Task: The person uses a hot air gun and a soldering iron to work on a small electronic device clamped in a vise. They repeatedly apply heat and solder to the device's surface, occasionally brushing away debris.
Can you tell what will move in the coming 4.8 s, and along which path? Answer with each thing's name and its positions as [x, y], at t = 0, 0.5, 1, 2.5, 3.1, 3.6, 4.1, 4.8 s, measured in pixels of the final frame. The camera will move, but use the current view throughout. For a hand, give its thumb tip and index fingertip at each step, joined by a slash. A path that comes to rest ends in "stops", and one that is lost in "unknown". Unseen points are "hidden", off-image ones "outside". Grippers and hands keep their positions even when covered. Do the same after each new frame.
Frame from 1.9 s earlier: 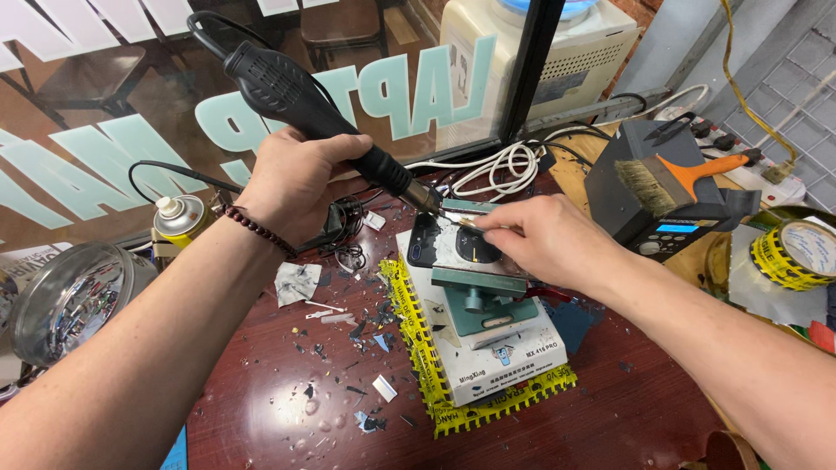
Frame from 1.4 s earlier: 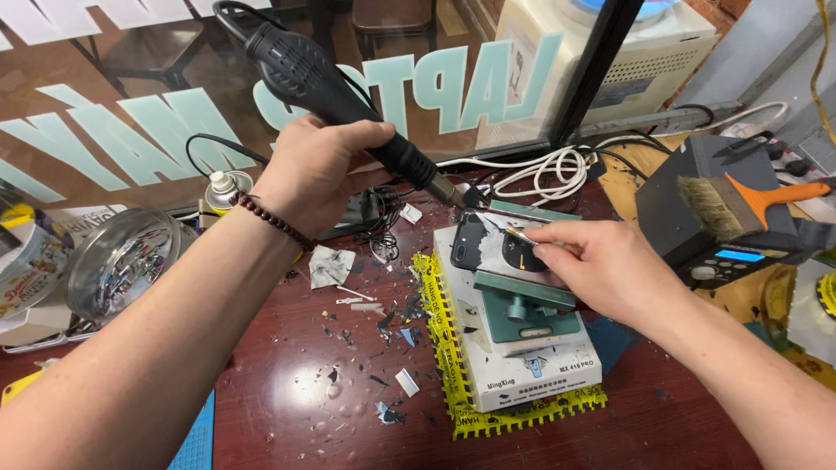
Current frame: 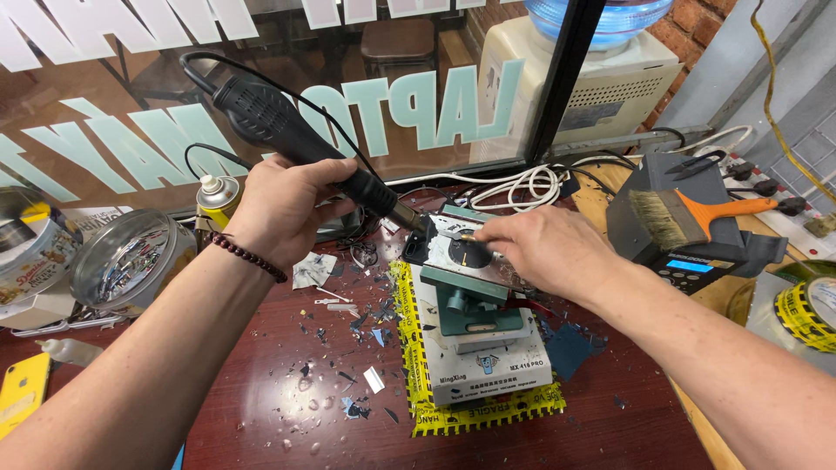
black hot air gun: [308, 148] [312, 146] [326, 144] [318, 154] [315, 153] [327, 158] [298, 146] [322, 153]
left hand: [348, 164]/[340, 158] [355, 163]/[347, 157] [364, 161]/[354, 152] [359, 172]/[353, 166] [357, 171]/[350, 168] [365, 175]/[352, 168] [339, 162]/[328, 153] [361, 170]/[352, 162]
right hand: [495, 247]/[486, 239] [488, 247]/[478, 240] [492, 252]/[483, 245] [498, 241]/[485, 234] [493, 238]/[481, 228] [494, 237]/[484, 233] [499, 234]/[495, 225] [493, 235]/[496, 232]

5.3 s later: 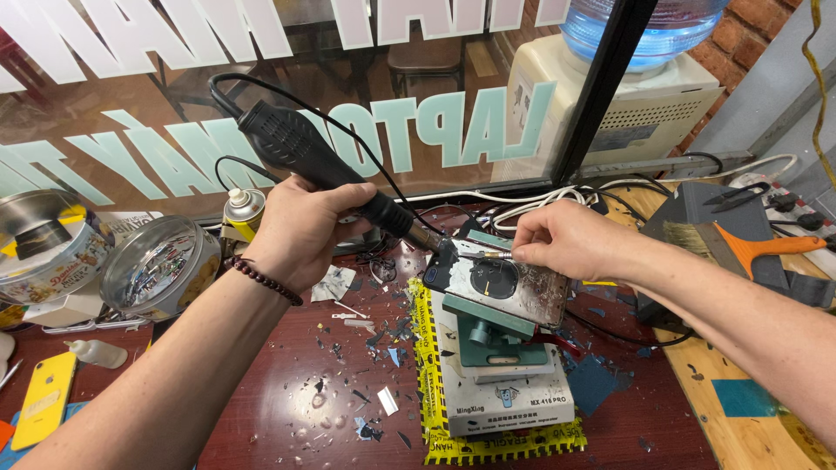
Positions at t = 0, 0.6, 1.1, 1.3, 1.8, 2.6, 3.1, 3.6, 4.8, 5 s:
black hot air gun: [332, 171] [332, 157] [343, 162] [344, 163] [346, 167] [307, 169] [305, 207] [337, 209] [328, 237] [337, 241]
thin metal blade tool: [498, 255] [505, 250] [497, 239] [493, 237] [489, 235] [498, 242] [571, 217] hidden [510, 151] [528, 128]
orange-handled paintbrush: [731, 248] [731, 248] [731, 248] [731, 248] [731, 248] [731, 248] [731, 248] [730, 248] [479, 195] [493, 183]
left hand: [366, 190]/[354, 181] [371, 178]/[363, 171] [380, 182]/[374, 175] [380, 185]/[374, 176] [383, 187]/[376, 178] [346, 186]/[340, 180] [338, 227]/[325, 213] [367, 239]/[358, 221] [357, 263]/[351, 247] [367, 266]/[359, 250]
right hand: [519, 259]/[522, 257] [520, 252]/[531, 247] [516, 237]/[521, 227] [512, 233]/[519, 222] [503, 231]/[510, 219] [513, 240]/[519, 229] [565, 234]/[582, 234] [713, 224]/[770, 261] [494, 179]/[521, 174] [508, 160]/[537, 161]

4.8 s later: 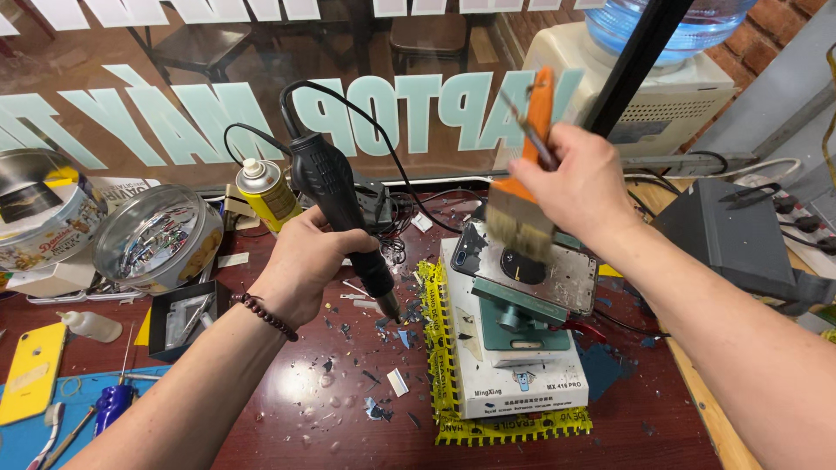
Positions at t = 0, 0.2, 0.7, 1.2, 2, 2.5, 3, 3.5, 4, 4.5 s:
black hot air gun: [342, 215] [350, 219] [345, 221] [350, 220] [365, 222] [369, 225] [363, 222] [364, 224] [368, 223] [356, 231]
thin metal blade tool: [533, 137] [554, 114] [544, 136] [576, 171] [532, 162] [530, 164] [577, 168] [639, 143] [663, 185] [789, 218]
orange-handled paintbrush: [528, 176] [543, 165] [524, 180] [575, 208] [541, 197] [539, 190] [579, 204] [624, 180] [619, 226] [734, 243]
left hand: [371, 243]/[365, 226] [380, 246]/[372, 230] [373, 248]/[365, 232] [378, 247]/[371, 234] [390, 251]/[386, 236] [393, 251]/[387, 236] [389, 249]/[382, 236] [390, 251]/[384, 237] [391, 251]/[388, 234] [383, 258]/[378, 242]
right hand: [514, 164]/[541, 161] [531, 146]/[560, 149] [515, 168]/[545, 170] [568, 182]/[584, 179] [520, 182]/[537, 169] [529, 189]/[551, 173] [563, 182]/[580, 174] [606, 163]/[631, 172] [622, 199]/[630, 202] [734, 206]/[756, 225]

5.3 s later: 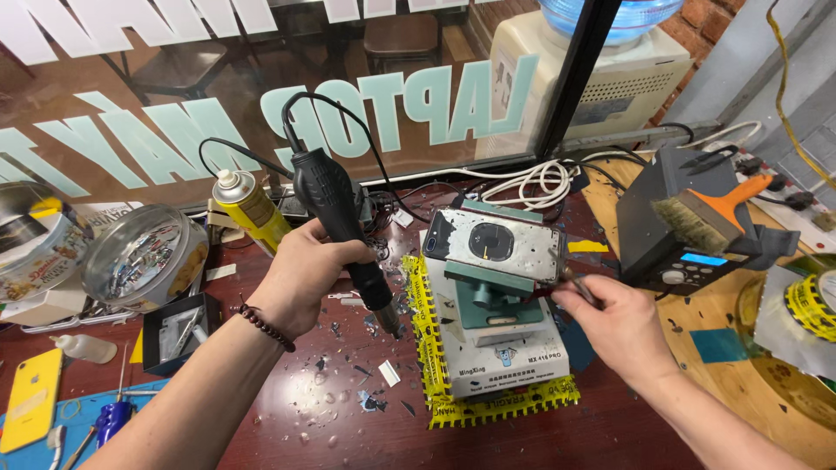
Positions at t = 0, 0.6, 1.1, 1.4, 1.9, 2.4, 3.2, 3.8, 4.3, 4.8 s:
black hot air gun: [344, 228] [347, 227] [357, 226] [348, 229] [356, 226] [354, 174] [434, 150] [440, 149] [434, 143] [430, 140]
thin metal blade tool: [581, 290] [551, 199] [555, 253] [569, 272] [554, 297] [592, 264] [566, 263] stops
left hand: [369, 253]/[359, 242] [371, 252]/[364, 238] [382, 251]/[373, 239] [375, 253]/[367, 238] [380, 253]/[375, 239] [376, 193]/[371, 186] [469, 169]/[455, 156] [474, 168]/[462, 156] [468, 165]/[455, 152] [464, 158]/[449, 147]
right hand: [561, 298]/[566, 293] [543, 218]/[550, 217] [531, 256]/[546, 265] [542, 285]/[549, 281] [540, 302]/[564, 315] [595, 285]/[592, 279] [580, 277]/[572, 264] [576, 280]/[567, 261] [570, 277]/[566, 264] [578, 285]/[578, 273]

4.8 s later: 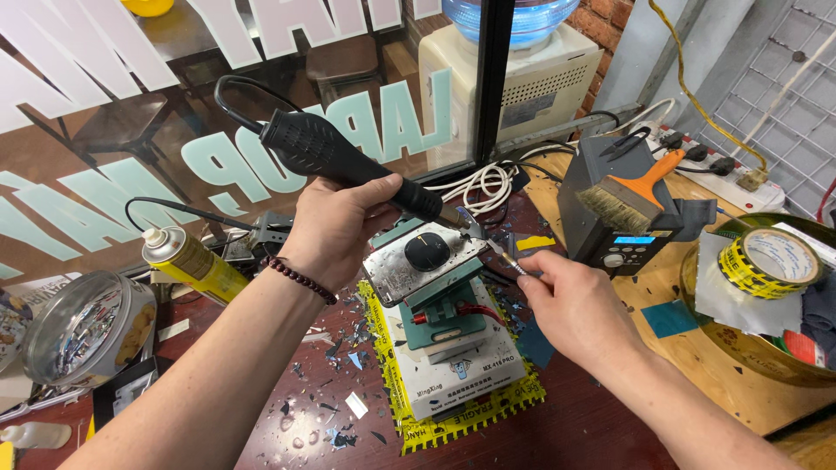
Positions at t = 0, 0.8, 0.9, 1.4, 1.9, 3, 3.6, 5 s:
thin metal blade tool: [511, 261] [490, 264] [491, 263] [492, 262] [494, 265] [495, 265] [494, 269] [503, 262]
right hand: [528, 283]/[528, 270] [496, 284]/[497, 276] [496, 283]/[493, 276] [501, 277]/[498, 277] [505, 278]/[502, 277] [503, 286]/[500, 278] [501, 281]/[503, 279] [513, 281]/[507, 276]

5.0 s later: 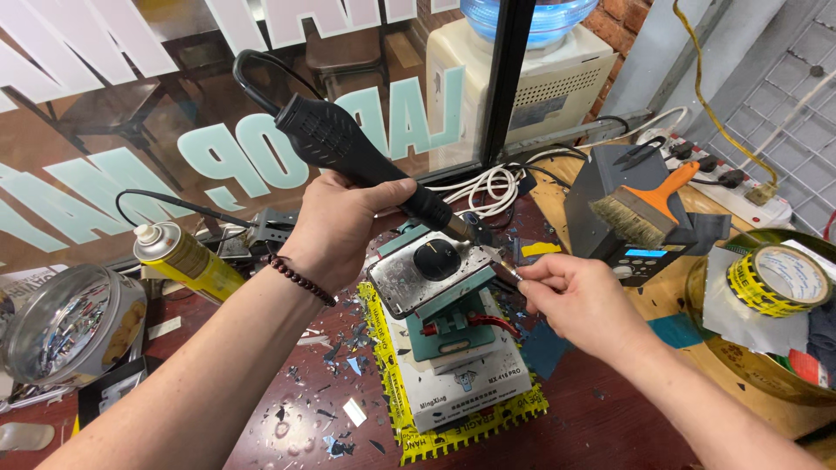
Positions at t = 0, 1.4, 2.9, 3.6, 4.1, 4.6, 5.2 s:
right hand: [519, 289]/[512, 283] [515, 278]/[516, 271] [513, 277]/[516, 273] [510, 279]/[512, 278] [513, 278]/[517, 275] [506, 269]/[512, 272] [511, 276]/[514, 274]

